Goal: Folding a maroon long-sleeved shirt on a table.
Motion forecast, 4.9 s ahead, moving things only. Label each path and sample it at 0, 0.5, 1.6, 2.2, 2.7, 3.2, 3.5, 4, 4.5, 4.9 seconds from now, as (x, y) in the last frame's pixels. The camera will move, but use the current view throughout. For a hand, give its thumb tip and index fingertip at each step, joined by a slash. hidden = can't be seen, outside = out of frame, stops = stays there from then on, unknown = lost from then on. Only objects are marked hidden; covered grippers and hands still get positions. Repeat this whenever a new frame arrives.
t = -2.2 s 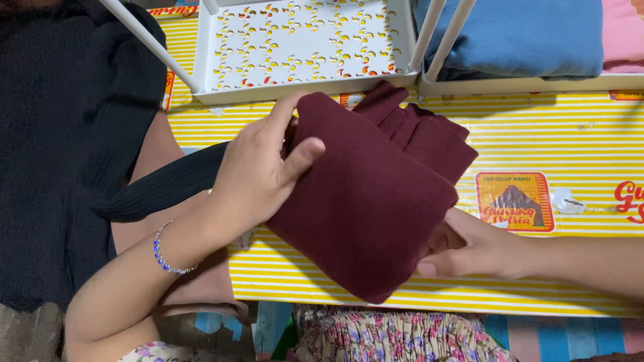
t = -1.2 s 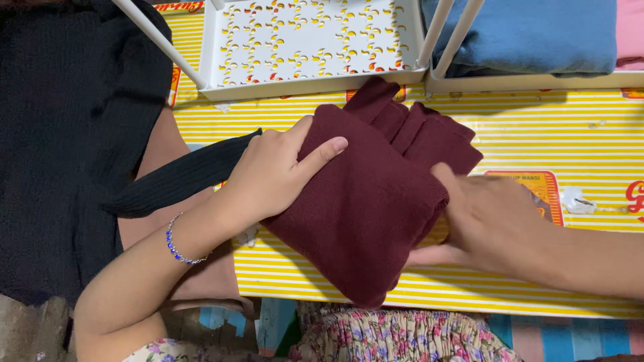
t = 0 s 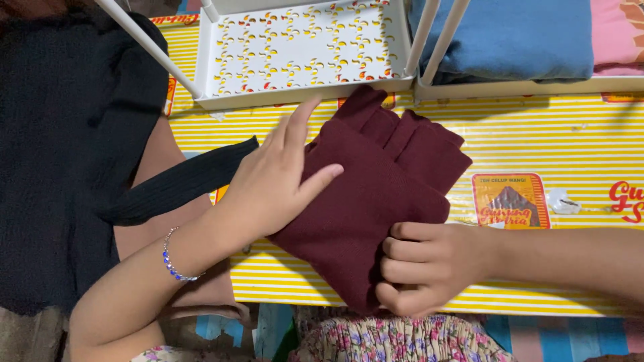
maroon long-sleeved shirt: (366, 196) (360, 194) (360, 192) (361, 196) (379, 188) (382, 202) (383, 203) (382, 202) (386, 202) (385, 210)
left hand: (334, 163)/(311, 113) (337, 178)/(368, 138) (333, 171)/(362, 134) (272, 194)/(338, 142) (327, 206)/(350, 147) (310, 172)/(331, 144) (334, 188)/(343, 140) (314, 187)/(355, 153) (321, 151)/(360, 128) (379, 136)/(410, 130)
right hand: (386, 291)/(385, 282) (388, 269)/(348, 228) (399, 320)/(349, 273) (397, 258)/(370, 251) (441, 255)/(423, 216) (455, 181)/(434, 142) (449, 190)/(427, 160) (463, 228)/(428, 189) (445, 210)/(411, 146) (375, 210)/(364, 152)

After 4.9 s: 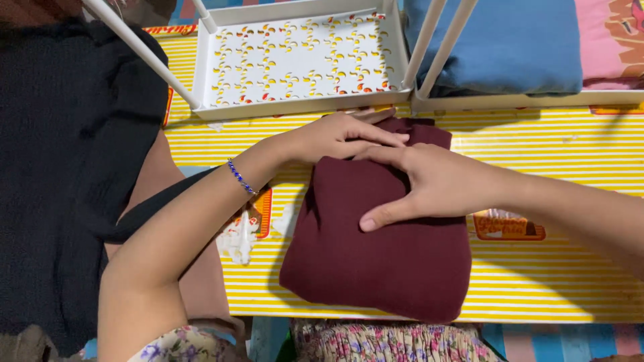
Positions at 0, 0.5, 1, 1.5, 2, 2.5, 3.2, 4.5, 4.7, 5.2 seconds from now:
maroon long-sleeved shirt: (378, 219) (376, 223) (368, 224) (366, 226) (367, 223) (365, 219) (368, 216) (390, 154) (390, 146) (389, 149)
left hand: (372, 147)/(402, 141) (378, 160)/(406, 143) (374, 163)/(377, 143) (350, 217)/(371, 175) (305, 203)/(345, 194) (307, 206)/(338, 190) (303, 224)/(331, 182) (318, 158)/(327, 137) (324, 151)/(306, 121) (381, 174)/(350, 86)
right hand: (369, 220)/(357, 162) (368, 257)/(337, 207) (378, 243)/(373, 189) (429, 294)/(404, 297) (442, 287)/(405, 273) (439, 279)/(439, 282) (437, 249)/(427, 237) (451, 180)/(445, 129) (451, 166)/(472, 99) (451, 167)/(452, 95)

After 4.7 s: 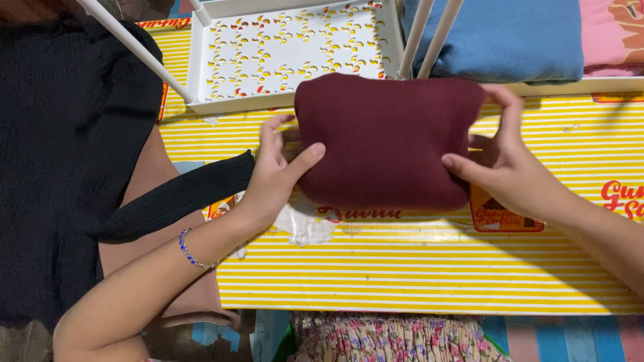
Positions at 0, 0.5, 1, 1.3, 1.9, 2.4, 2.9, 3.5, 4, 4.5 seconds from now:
maroon long-sleeved shirt: (384, 143) (381, 146) (392, 184) (387, 180) (389, 177) (388, 180) (390, 175) (398, 167) (368, 155) (299, 49)
left hand: (318, 149)/(299, 119) (373, 171)/(340, 84) (401, 247)/(376, 132) (399, 249)/(364, 124) (383, 244)/(373, 132) (366, 241)/(368, 143) (358, 191)/(377, 146) (347, 230)/(315, 150) (352, 144)/(310, 91) (262, 27)/outside
right hand: (447, 161)/(467, 93) (445, 163)/(443, 90) (436, 214)/(420, 154) (383, 219)/(381, 117) (384, 229)/(407, 120) (393, 246)/(385, 135) (400, 237)/(398, 129) (409, 168)/(397, 137) (390, 177)/(375, 125) (396, 132)/(367, 146)

